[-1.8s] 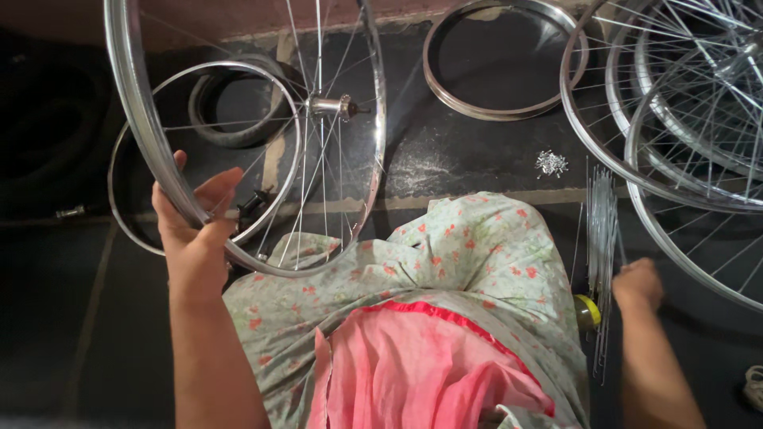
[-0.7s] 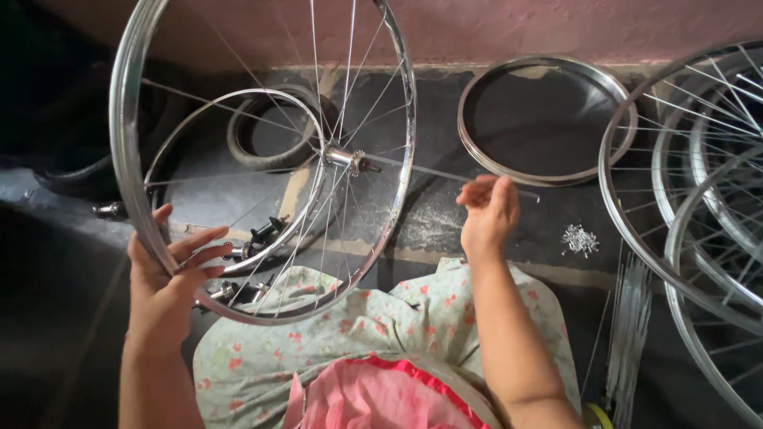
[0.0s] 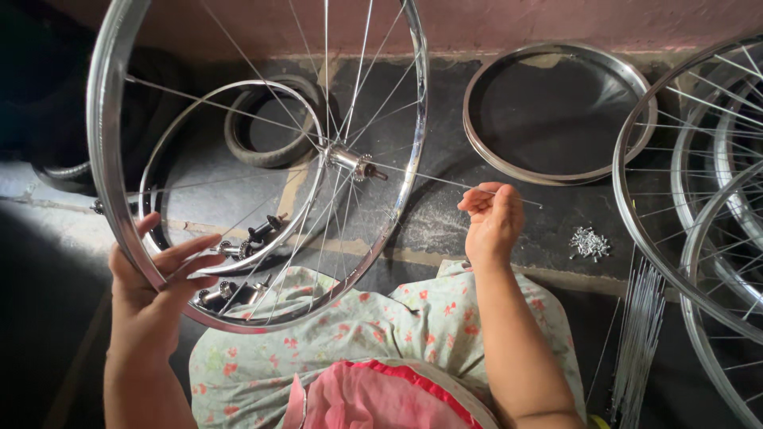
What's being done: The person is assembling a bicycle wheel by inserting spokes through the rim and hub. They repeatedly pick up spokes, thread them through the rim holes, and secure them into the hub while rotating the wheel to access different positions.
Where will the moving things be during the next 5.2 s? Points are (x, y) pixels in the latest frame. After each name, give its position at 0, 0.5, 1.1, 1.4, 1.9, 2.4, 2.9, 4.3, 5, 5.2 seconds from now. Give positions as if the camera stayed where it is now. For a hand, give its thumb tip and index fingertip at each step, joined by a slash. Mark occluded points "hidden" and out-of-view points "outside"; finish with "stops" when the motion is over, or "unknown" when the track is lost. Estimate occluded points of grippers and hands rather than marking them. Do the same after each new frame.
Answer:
partly laced silver bicycle wheel: (277, 143) (287, 159) (300, 179) (286, 179) (305, 178) (301, 177) (294, 180) (306, 186) (274, 199) (258, 216)
thin steel spoke: (453, 184) (407, 181) (378, 191) (383, 188) (288, 129) (268, 127) (265, 127) (276, 261) (273, 245) (256, 279)
left hand: (192, 279)/(151, 217) (237, 318)/(193, 258) (263, 191)/(273, 174) (303, 157)/(305, 150) (210, 184)/(211, 167) (252, 90)/(177, 104) (218, 82)/(235, 76) (216, 351)/(191, 287) (212, 328)/(188, 308) (201, 352)/(190, 334)
right hand: (510, 190)/(487, 188) (435, 191)/(434, 185) (411, 202)/(408, 195) (412, 203)/(413, 190) (413, 202)/(416, 192) (403, 207)/(403, 200) (404, 208)/(403, 202) (368, 246)/(362, 210) (322, 265)/(311, 242) (281, 278)/(280, 271)

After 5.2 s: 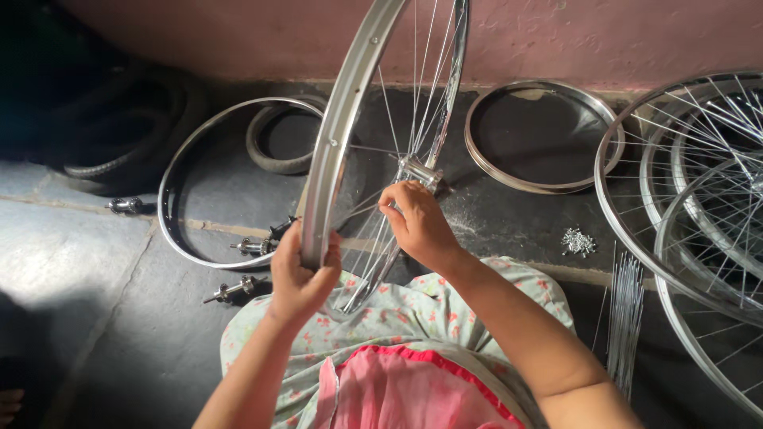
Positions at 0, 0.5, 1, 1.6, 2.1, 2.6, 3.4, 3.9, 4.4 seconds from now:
partly laced silver bicycle wheel: (387, 149) (388, 152) (380, 171) (383, 169) (382, 171) (380, 129) (378, 128) (395, 166) (408, 187)
left hand: (333, 253)/(329, 236) (346, 271)/(345, 254) (352, 262)/(349, 233) (361, 280)/(365, 265) (355, 262)/(365, 232) (346, 190)/(343, 178) (354, 200)/(351, 186) (423, 252)/(422, 230) (453, 300)/(450, 287)
right hand: (382, 209)/(384, 202) (341, 272)/(334, 212) (369, 246)/(372, 230) (365, 239)/(370, 219) (433, 260)/(437, 230) (555, 236)/(560, 223) (569, 243)/(573, 243) (535, 300)/(530, 297) (431, 378)/(424, 374)

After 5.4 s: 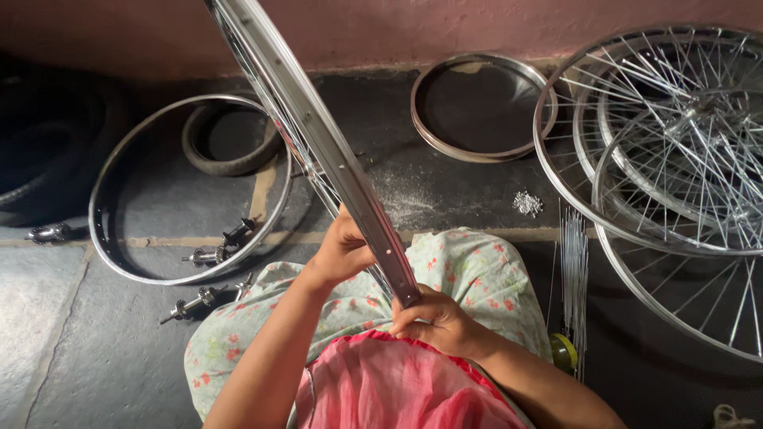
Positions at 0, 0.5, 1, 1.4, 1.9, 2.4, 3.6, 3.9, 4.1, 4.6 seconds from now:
partly laced silver bicycle wheel: (320, 149) (314, 170) (318, 165) (310, 165) (301, 162) (297, 163) (317, 173) stops
small silver spoke nipple: hidden (437, 270) (390, 254) (375, 249) (373, 254) (386, 269) hidden hidden hidden hidden
left hand: (391, 253)/(393, 248) (372, 255)/(376, 252) (373, 249)/(381, 245) (371, 246)/(378, 245) (374, 243)/(383, 241) (382, 261)/(394, 254) (377, 258)/(387, 252) (382, 258)/(394, 259) (381, 255)/(392, 259) (377, 260)/(394, 267)
right hand: (397, 337)/(394, 333) (440, 281)/(437, 273) (399, 260)/(394, 253) (386, 255)/(378, 248) (381, 259)/(374, 255) (396, 276)/(387, 269) (399, 292)/(419, 257) stops

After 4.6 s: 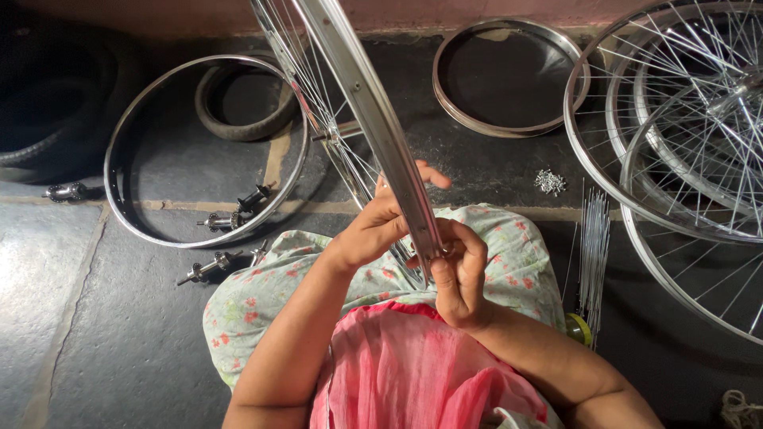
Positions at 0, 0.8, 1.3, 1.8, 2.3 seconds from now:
partly laced silver bicycle wheel: (355, 126) (300, 114) (290, 119) (268, 134) (285, 126)
thin steel spoke: hidden hidden hidden (598, 294) (621, 277)
left hand: (416, 225)/(431, 234) (297, 226)/(272, 164) (297, 261)/(236, 235) (253, 269)/(208, 203) (253, 268)/(216, 206)
right hand: (438, 262)/(453, 225) (420, 266)/(419, 228) (579, 278)/(621, 274) (590, 278)/(602, 285) (616, 277)/(625, 265)

